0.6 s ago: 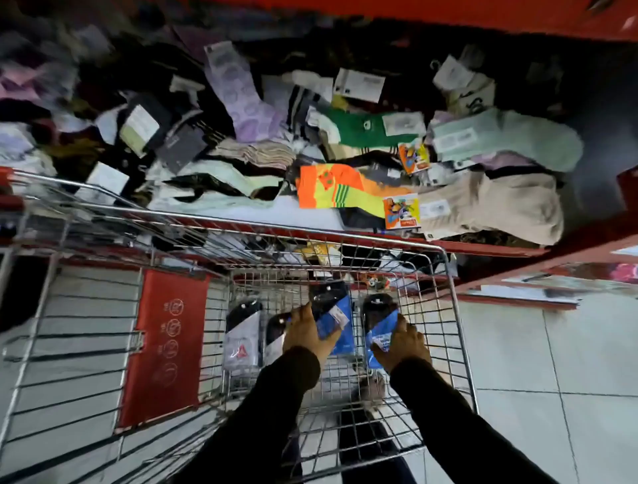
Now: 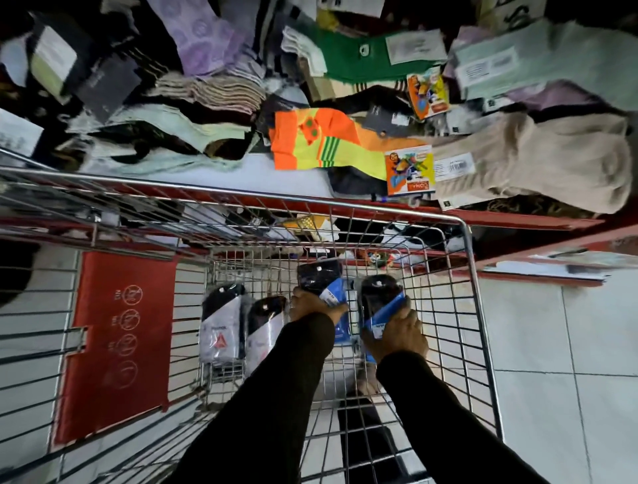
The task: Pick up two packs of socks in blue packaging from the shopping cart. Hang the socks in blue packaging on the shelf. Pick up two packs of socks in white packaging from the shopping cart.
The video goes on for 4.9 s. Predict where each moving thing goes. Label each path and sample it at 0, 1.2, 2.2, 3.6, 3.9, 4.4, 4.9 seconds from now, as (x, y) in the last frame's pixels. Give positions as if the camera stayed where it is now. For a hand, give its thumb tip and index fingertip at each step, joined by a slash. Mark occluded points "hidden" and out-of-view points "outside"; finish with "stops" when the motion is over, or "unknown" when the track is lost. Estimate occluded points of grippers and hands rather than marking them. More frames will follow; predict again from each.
white Reebok sock pack: (221, 322) (221, 322) hidden (222, 310) (225, 311) (199, 302) outside
white Reebok sock pack: (265, 329) (265, 329) hidden (263, 327) (266, 326) (278, 308) (147, 120)
right hand: (360, 326)/(411, 301) (278, 107)/outside unknown

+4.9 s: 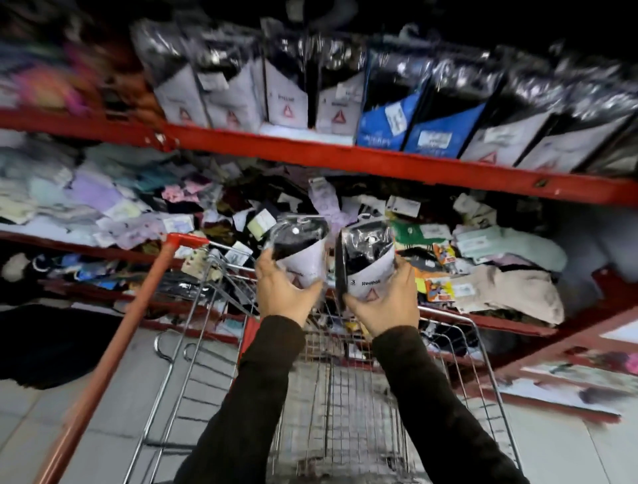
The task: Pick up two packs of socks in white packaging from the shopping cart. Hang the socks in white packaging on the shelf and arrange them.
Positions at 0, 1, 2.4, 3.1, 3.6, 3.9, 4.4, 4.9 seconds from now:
white Reebok sock pack: (299, 254) (261, 80) (281, 96) stops
white Reebok sock pack: (367, 261) (329, 69) (329, 98) (331, 88) stops
left hand: (321, 280)/(273, 251) (298, 114)/(241, 77) (283, 110)/(293, 38) (311, 106)/(298, 7) (398, 115)/(419, 30) (395, 116)/(407, 54) (402, 115)/(407, 56) (461, 127)/(472, 32)
right hand: (342, 297)/(395, 263) (305, 124)/(367, 88) (339, 109)/(330, 37) (347, 107)/(368, 7) (440, 121)/(460, 50) (452, 118)/(458, 66) (454, 110)/(451, 64) (485, 135)/(523, 45)

